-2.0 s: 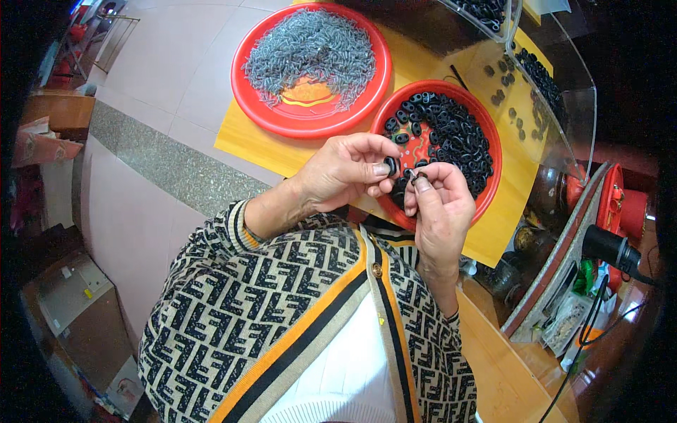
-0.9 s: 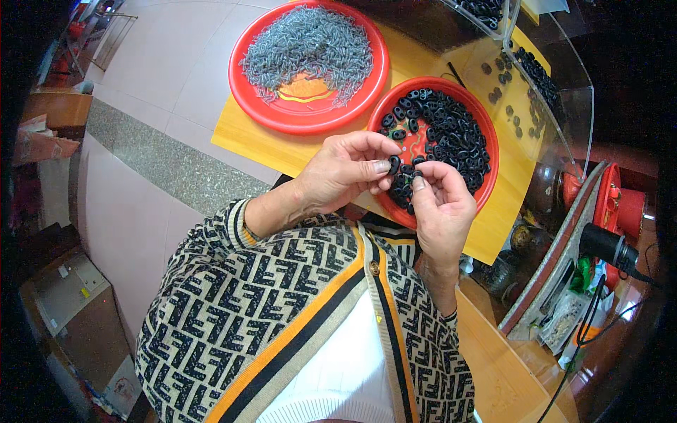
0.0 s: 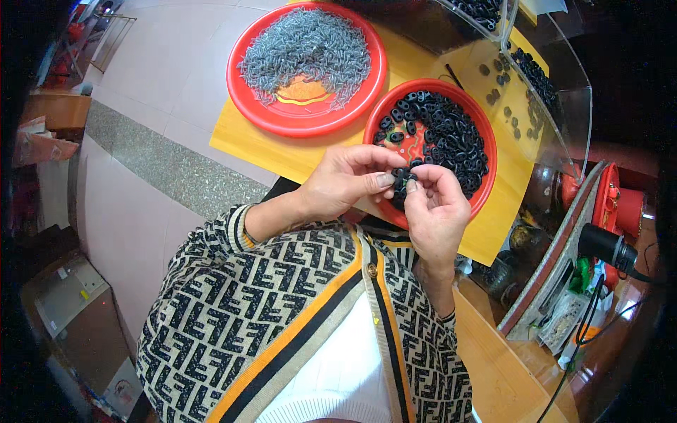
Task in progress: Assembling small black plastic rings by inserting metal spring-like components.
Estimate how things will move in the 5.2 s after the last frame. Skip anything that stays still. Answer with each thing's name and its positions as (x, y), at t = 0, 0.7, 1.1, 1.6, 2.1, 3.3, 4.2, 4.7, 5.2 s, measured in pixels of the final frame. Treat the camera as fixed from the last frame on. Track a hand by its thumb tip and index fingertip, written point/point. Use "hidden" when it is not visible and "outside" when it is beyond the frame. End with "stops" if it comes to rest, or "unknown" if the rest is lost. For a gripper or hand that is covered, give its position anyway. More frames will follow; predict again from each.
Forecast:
black plastic oval ring: (399, 178) (395, 178) (395, 177) (397, 189) (395, 203) hidden hidden hidden hidden
black plastic insert with spring: (410, 179) (403, 179) (402, 178) (403, 191) (400, 205) hidden hidden hidden hidden
left hand: (389, 178)/(402, 163) (389, 186)/(401, 166) (390, 186)/(402, 167) (386, 197)/(401, 178) (390, 214)/(404, 194) (349, 189)/(354, 178) (312, 115)/(316, 107) (321, 125)/(325, 118) (367, 159)/(379, 150)
right hand: (412, 181)/(415, 171) (407, 180)/(406, 170) (405, 180)/(405, 170) (408, 192)/(399, 175) (405, 206)/(392, 197) (464, 145)/(464, 139) (446, 155)/(448, 148) (433, 154)/(438, 152) (424, 158)/(418, 153)

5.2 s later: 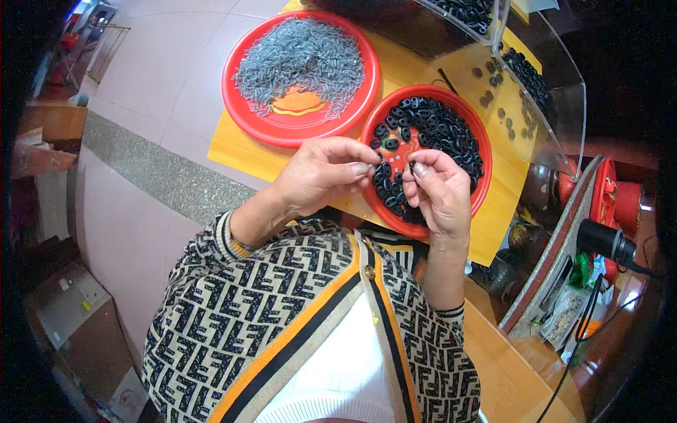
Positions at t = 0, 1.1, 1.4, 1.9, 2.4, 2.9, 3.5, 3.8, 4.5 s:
black plastic insert: (411, 166) (384, 182) (381, 180) (383, 185) (389, 181) (405, 171) (412, 183) (414, 183) (401, 169)
small metal spring: (377, 166) (377, 184) (376, 183) (379, 186) (386, 182) (398, 173) (406, 187) (408, 186) (396, 168)
left hand: (364, 167)/(375, 158) (375, 186)/(382, 161) (375, 186)/(382, 162) (378, 186)/(384, 171) (383, 179)/(384, 163) (389, 172)/(393, 147) (374, 142)/(376, 135) (382, 166)/(383, 156) (382, 174)/(390, 161)
right hand: (420, 164)/(414, 158) (388, 185)/(385, 175) (390, 185)/(386, 178) (387, 191)/(385, 181) (393, 188)/(390, 180) (408, 177)/(407, 167) (413, 188)/(413, 178) (417, 188)/(415, 180) (411, 172)/(405, 165)

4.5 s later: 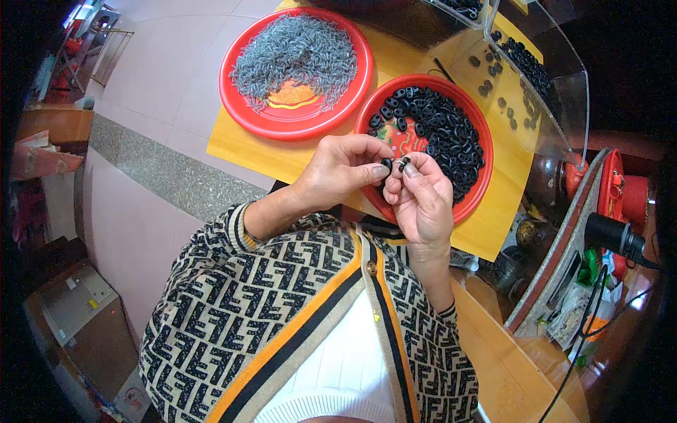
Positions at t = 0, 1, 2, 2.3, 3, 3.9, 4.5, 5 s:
black plastic insert: (404, 163) (407, 168) (397, 171) (397, 178) (396, 187) hidden hidden hidden
black plastic oval ring: (386, 165) (383, 163) (388, 171) (389, 176) (391, 184) hidden hidden hidden
black plastic insert: hidden hidden hidden hidden hidden hidden (418, 173) (396, 188)
left hand: (384, 168)/(392, 154) (382, 174)/(390, 150) (384, 181)/(393, 159) (384, 184)/(394, 164) (386, 201)/(399, 177) (354, 178)/(362, 162) (285, 120)/(285, 109) (280, 105)/(287, 98)
right hand: (413, 165)/(407, 158) (407, 171)/(407, 167) (401, 171)/(399, 169) (404, 177)/(395, 167) (401, 189)/(387, 180) (429, 161)/(425, 155) (426, 174)/(426, 168) (399, 191)/(402, 188)

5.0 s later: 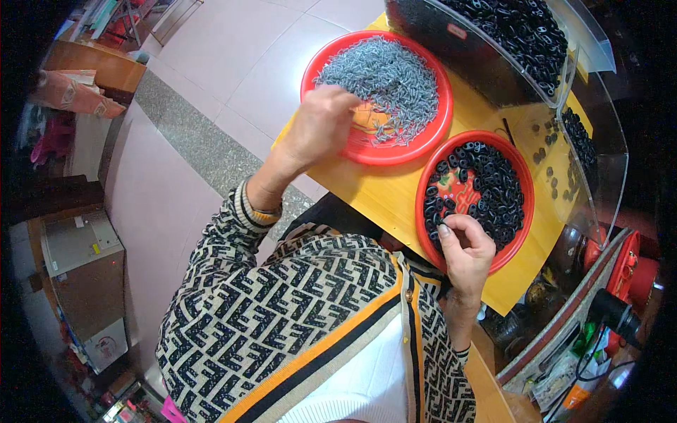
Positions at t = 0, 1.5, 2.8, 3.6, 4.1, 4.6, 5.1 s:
black plastic insert: (442, 223) (432, 227) (463, 214) (457, 218) (449, 217) (444, 219) (440, 221)
small metal spring: hidden hidden hidden (439, 207) (439, 215) (438, 219) (436, 221)
left hand: (348, 117)/(357, 111) (358, 117)/(364, 112) (419, 184)/(427, 179) (433, 210)/(442, 194) (434, 216)/(447, 193) (436, 220)/(449, 197) (432, 220)/(446, 204)
right hand: (444, 227)/(448, 225) (436, 230)/(433, 223) (468, 217)/(465, 205) (463, 219)/(459, 210) (452, 221)/(453, 211) (446, 227)/(451, 213) (444, 228)/(446, 219)

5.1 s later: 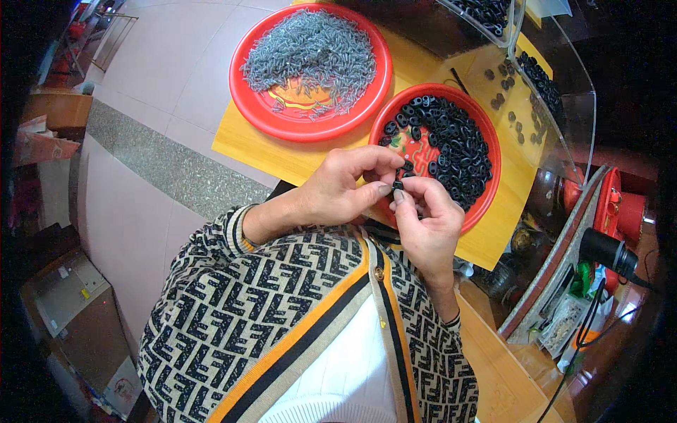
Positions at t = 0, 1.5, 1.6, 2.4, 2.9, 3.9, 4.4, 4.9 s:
black plastic insert: (398, 186) (437, 187) (436, 186) (427, 182) (428, 168) (419, 171) (417, 174) (413, 177)
small metal spring: (392, 187) (429, 188) (429, 188) (421, 184) (421, 168) (412, 173) (409, 176) hidden
black plastic oval ring: hidden hidden hidden (398, 159) (396, 182) (397, 172) (396, 173) (399, 177)
left hand: (387, 187)/(399, 167) (397, 145)/(401, 133) (402, 144)/(405, 133) (394, 159)/(407, 145) (396, 186)/(405, 167) (391, 171)/(401, 156) (394, 182)/(405, 158) (394, 187)/(406, 164)
right hand: (404, 192)/(404, 183) (441, 192)/(442, 182) (441, 193)/(442, 183) (429, 188)/(426, 174) (430, 173)/(429, 160) (423, 177)/(422, 164) (417, 178)/(417, 169) (414, 182)/(415, 172)

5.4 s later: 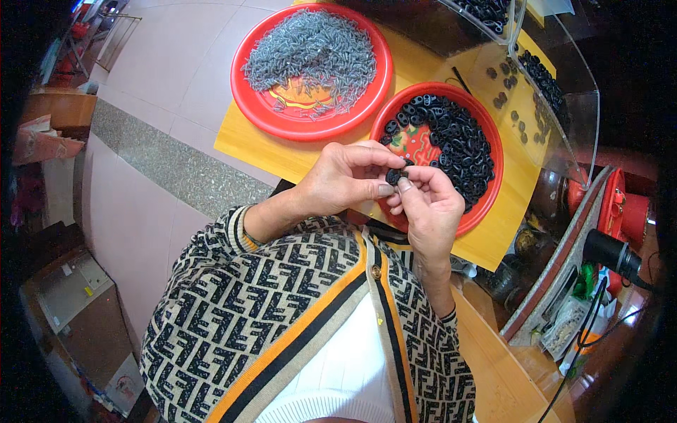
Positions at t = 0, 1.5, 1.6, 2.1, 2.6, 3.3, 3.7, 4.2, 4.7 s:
black plastic insert: (403, 176) (407, 197) (404, 195) (409, 190) hidden hidden hidden hidden hidden
black plastic oval ring: (394, 177) (401, 195) (398, 193) (404, 189) hidden hidden hidden hidden hidden
black plastic insert: hidden hidden hidden hidden hidden hidden hidden (440, 152) (433, 170)
left hand: (389, 191)/(401, 166) (398, 209)/(410, 189) (397, 207)/(410, 188) (401, 202)/(414, 178) (357, 189)/(366, 172) (347, 184)/(354, 170) (346, 182)/(352, 169) (373, 195)/(380, 182) (287, 106)/(291, 98)
right hand: (403, 179)/(403, 170) (414, 196)/(396, 192) (413, 194)/(396, 190) (415, 189)/(407, 194) (507, 133)/(501, 127) (414, 141)/(416, 132) (413, 139)/(419, 135) (444, 157)/(443, 152) (435, 175)/(435, 170)

